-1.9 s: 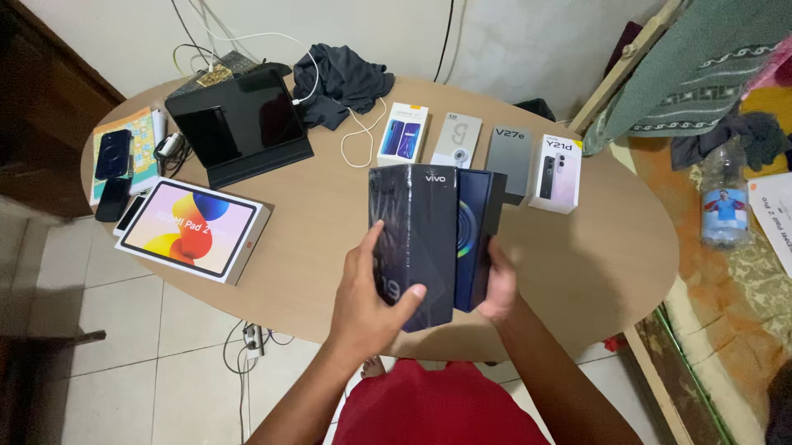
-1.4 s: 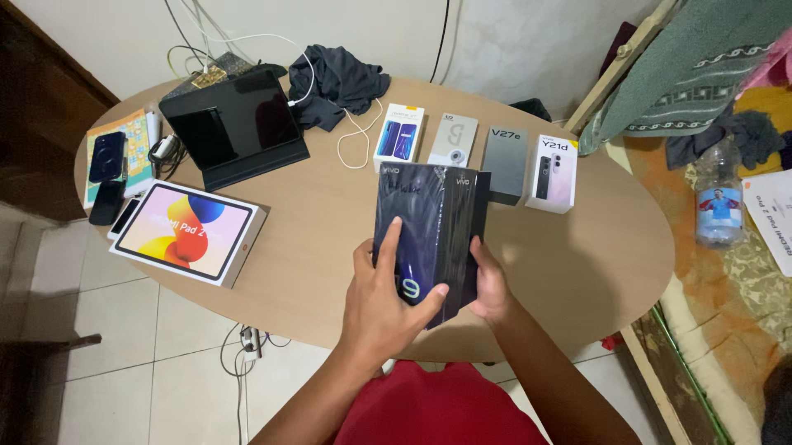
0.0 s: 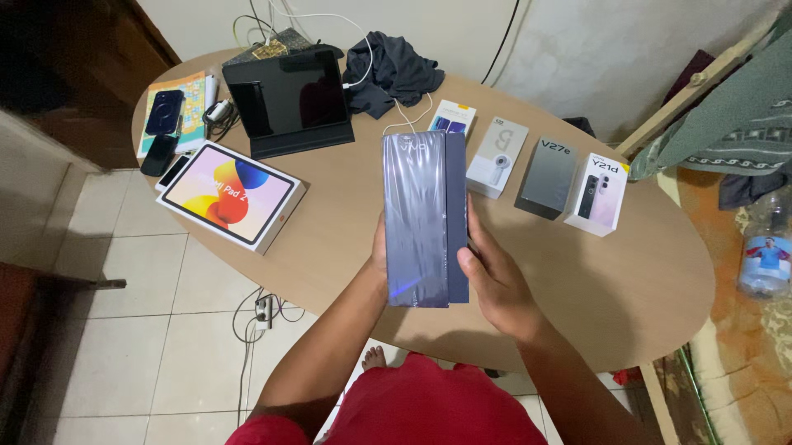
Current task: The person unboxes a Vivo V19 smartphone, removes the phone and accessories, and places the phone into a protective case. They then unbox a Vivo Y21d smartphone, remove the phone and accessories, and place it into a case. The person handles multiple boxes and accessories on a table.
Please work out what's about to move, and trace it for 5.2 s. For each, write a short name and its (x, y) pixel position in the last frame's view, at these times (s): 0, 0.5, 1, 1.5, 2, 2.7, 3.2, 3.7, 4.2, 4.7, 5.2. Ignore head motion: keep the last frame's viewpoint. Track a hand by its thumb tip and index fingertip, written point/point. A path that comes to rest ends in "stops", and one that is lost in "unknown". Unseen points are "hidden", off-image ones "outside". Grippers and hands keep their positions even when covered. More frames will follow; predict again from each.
dark Vivo V19 box lid: (416, 219) (426, 221) (477, 215) (511, 206) (516, 219) (473, 243) (509, 324) (629, 343) (665, 275) (678, 262) (675, 261)
left hand: (404, 189)/(439, 183) (407, 193)/(445, 185) (468, 228)/(434, 174) (543, 309)/(492, 222) (542, 319)/(507, 244) (427, 280)/(429, 227) (485, 345)/(483, 306) (608, 359)/(593, 330) (649, 297)/(630, 261) (674, 284)/(660, 250) (621, 246)/(607, 206)
right hand: (460, 251)/(466, 198) (459, 256)/(467, 204) (503, 211)/(491, 186) (501, 231)/(461, 207) (494, 241)/(457, 218) (499, 255)/(514, 219) (531, 350)/(547, 318) (638, 392)/(657, 348) (659, 321)/(701, 276) (672, 309)/(700, 261) (642, 344)/(651, 330)

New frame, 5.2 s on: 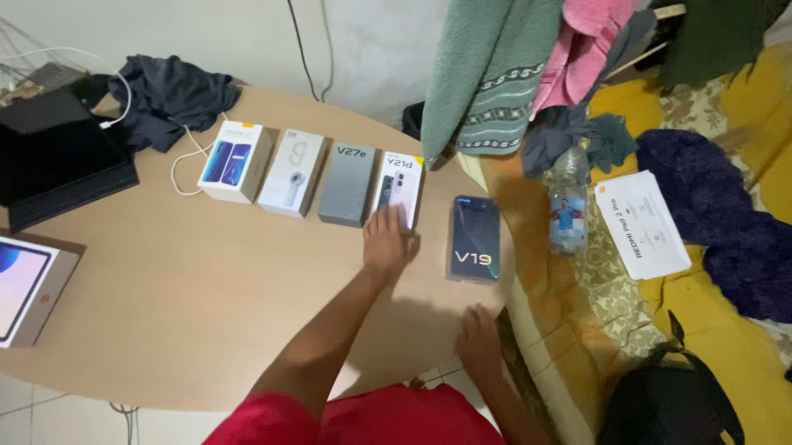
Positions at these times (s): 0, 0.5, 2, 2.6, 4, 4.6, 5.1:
white Vivo Y21d box lid: (397, 189) (393, 224) (273, 285) (284, 281) (107, 252) (139, 265) (223, 249)
left hand: (417, 239)/(396, 203) (402, 274)/(389, 241) (240, 336)/(262, 313) (257, 309)/(256, 292) (40, 323)/(113, 259) (74, 300)/(148, 268) (174, 330)/(147, 250)
right hand: (464, 324)/(471, 309) (444, 338)/(448, 313) (285, 342)/(303, 297) (289, 303)/(298, 301) (84, 396)/(69, 327) (110, 378)/(68, 337) (241, 245)/(212, 223)

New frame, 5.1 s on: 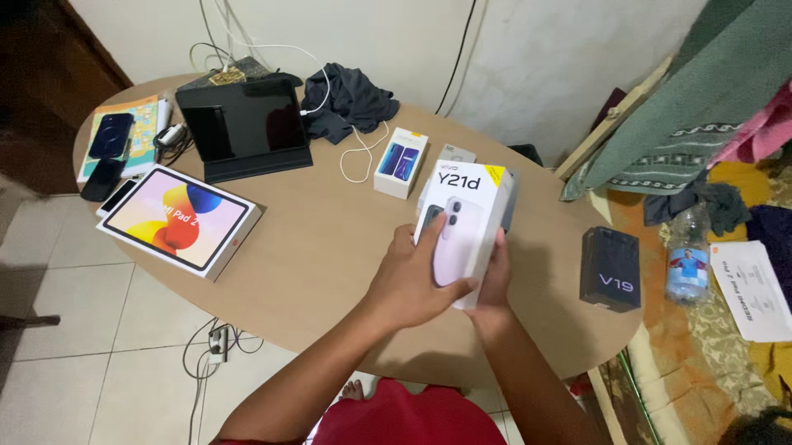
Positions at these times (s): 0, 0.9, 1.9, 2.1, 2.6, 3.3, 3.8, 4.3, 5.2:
white Vivo Y21d box lid: (463, 231) (437, 207) (422, 219) (421, 220) (392, 198) (315, 222) (356, 231) (353, 249) (350, 252)
white Vivo Y21d box base: hidden hidden (447, 231) (445, 231) (447, 233) (458, 240) (471, 242) (477, 262) (456, 269)
dark phone case in plastic wrap: hidden hidden hidden hidden (431, 224) (448, 236) (470, 240) (477, 262) (455, 267)
left hand: (465, 286)/(436, 217) (439, 210)/(431, 171) (415, 220)/(410, 186) (411, 219)/(407, 185) (379, 207)/(380, 181) (295, 221)/(333, 211) (331, 233)/(357, 222) (373, 262)/(353, 231) (438, 300)/(424, 253)
right hand: (500, 229)/(466, 207) (471, 209)/(449, 191) (460, 221)/(446, 208) (462, 221)/(446, 208) (476, 225)/(451, 209) (496, 234)/(464, 212) (514, 238)/(479, 219) (516, 257)/(477, 235) (514, 259)/(495, 237)

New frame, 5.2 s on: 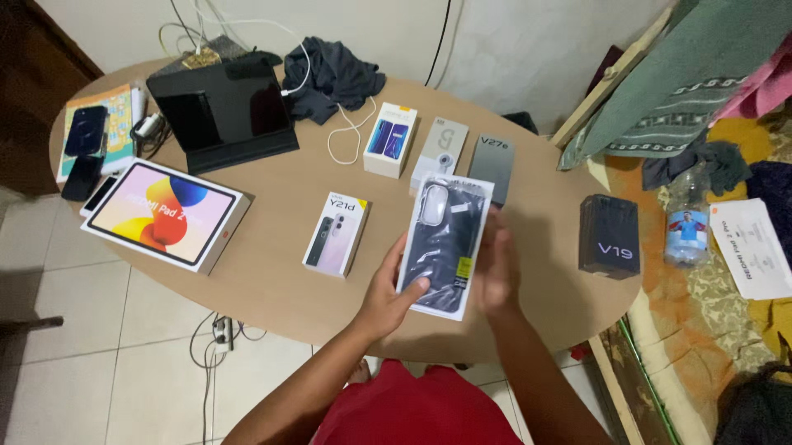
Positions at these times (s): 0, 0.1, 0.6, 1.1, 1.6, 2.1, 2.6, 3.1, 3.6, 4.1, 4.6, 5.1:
white Vivo Y21d box base: (444, 247) (440, 246) (431, 254) (422, 239) (445, 238) (453, 244) (458, 256) (463, 269) stops
dark phone case in plastic wrap: (443, 245) (438, 244) (447, 241) (482, 216) (499, 238) (509, 250) (468, 259) (447, 224) (452, 204) (440, 240) (446, 241) (474, 253)
white cardboard insert: hidden hidden hidden (480, 224) (493, 246) (503, 256) (467, 265) (451, 225) (447, 206) (434, 244) (432, 243) (409, 235)
white and gold Vivo smartphone: hidden hidden hidden (418, 237) (445, 237) (453, 245) (458, 256) (463, 267) stops
left hand: (427, 279)/(411, 233) (422, 279)/(403, 229) (418, 278)/(399, 232) (408, 265)/(394, 231) (439, 268)/(426, 238) (453, 286)/(437, 258) (440, 282)/(463, 265) (444, 289)/(440, 227) (441, 273)/(409, 206) (394, 260)/(456, 253) (397, 246)/(456, 251) (392, 261)/(411, 249)
right hand: (503, 233)/(483, 212) (493, 223)/(498, 193) (498, 181)/(495, 179) (548, 158)/(547, 165) (570, 173)/(566, 174) (579, 188)/(575, 194) (522, 185)/(515, 191) (513, 177)/(491, 169) (479, 209)/(454, 205) (486, 188)/(498, 158) (496, 190)/(499, 193) (529, 209)/(532, 208)

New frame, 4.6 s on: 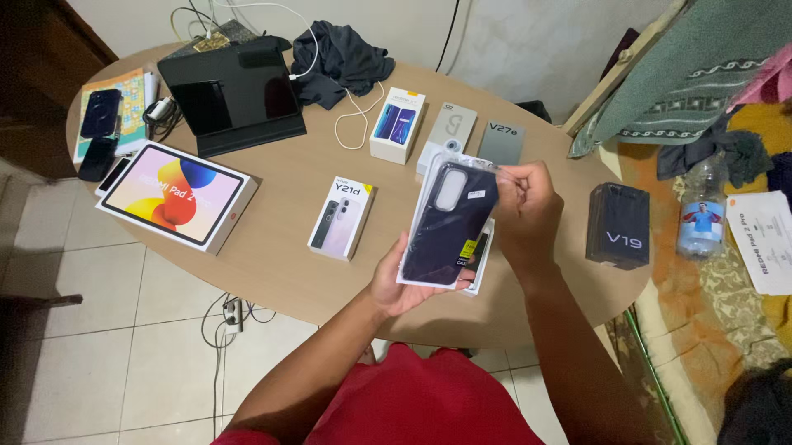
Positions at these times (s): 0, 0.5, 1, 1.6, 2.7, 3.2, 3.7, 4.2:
white Vivo Y21d box lid: (342, 218) (342, 218) (342, 218) (339, 198) (313, 209) stops
dark phone case in plastic wrap: (450, 222) (477, 236) (467, 248) (449, 238) (435, 230) (426, 197) (411, 221) (400, 226)
white cardboard insert: (437, 225) (415, 218) (390, 227) (385, 227) (356, 220) stops
left hand: (401, 228)/(461, 234) (397, 243)/(416, 233) (375, 247)/(368, 233) (353, 233)/(338, 203) (364, 257)/(370, 235) (396, 236)/(394, 207) (393, 244)/(394, 216) (400, 262)/(393, 237)
right hand: (502, 172)/(505, 175) (536, 192)/(539, 191) (513, 206)/(514, 207) (489, 200)/(490, 201) (472, 188)/(473, 190) (453, 188)/(464, 166) (411, 251)/(423, 222) (419, 256)/(422, 242)

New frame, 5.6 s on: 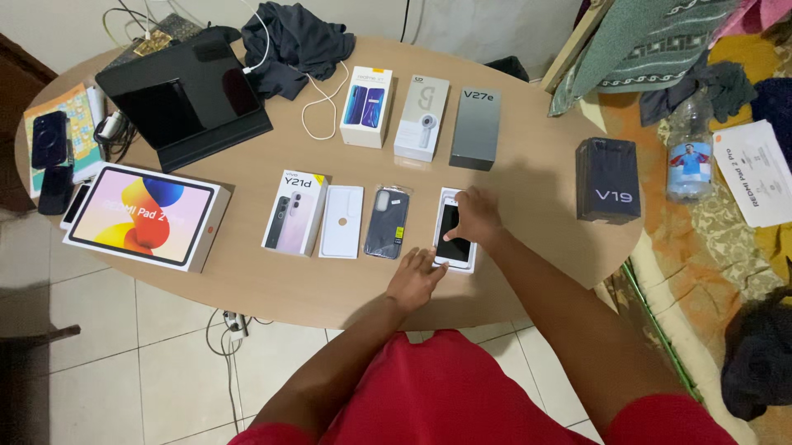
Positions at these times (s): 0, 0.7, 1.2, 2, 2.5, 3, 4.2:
white and gold Vivo smartphone: (455, 231) (455, 232) (455, 236) (471, 195) (426, 228) (423, 177) (403, 228)
left hand: (429, 279)/(443, 263) (425, 287)/(445, 268) (425, 289)/(444, 270) (443, 239)/(450, 217) (401, 274)/(437, 216) (410, 231)/(389, 188) (391, 243)/(389, 223)
right hand: (444, 241)/(457, 200) (446, 244)/(466, 202) (459, 226)/(460, 207) (500, 130)/(495, 139) (459, 115)/(426, 124) (493, 115)/(410, 108) (448, 270)/(445, 245)

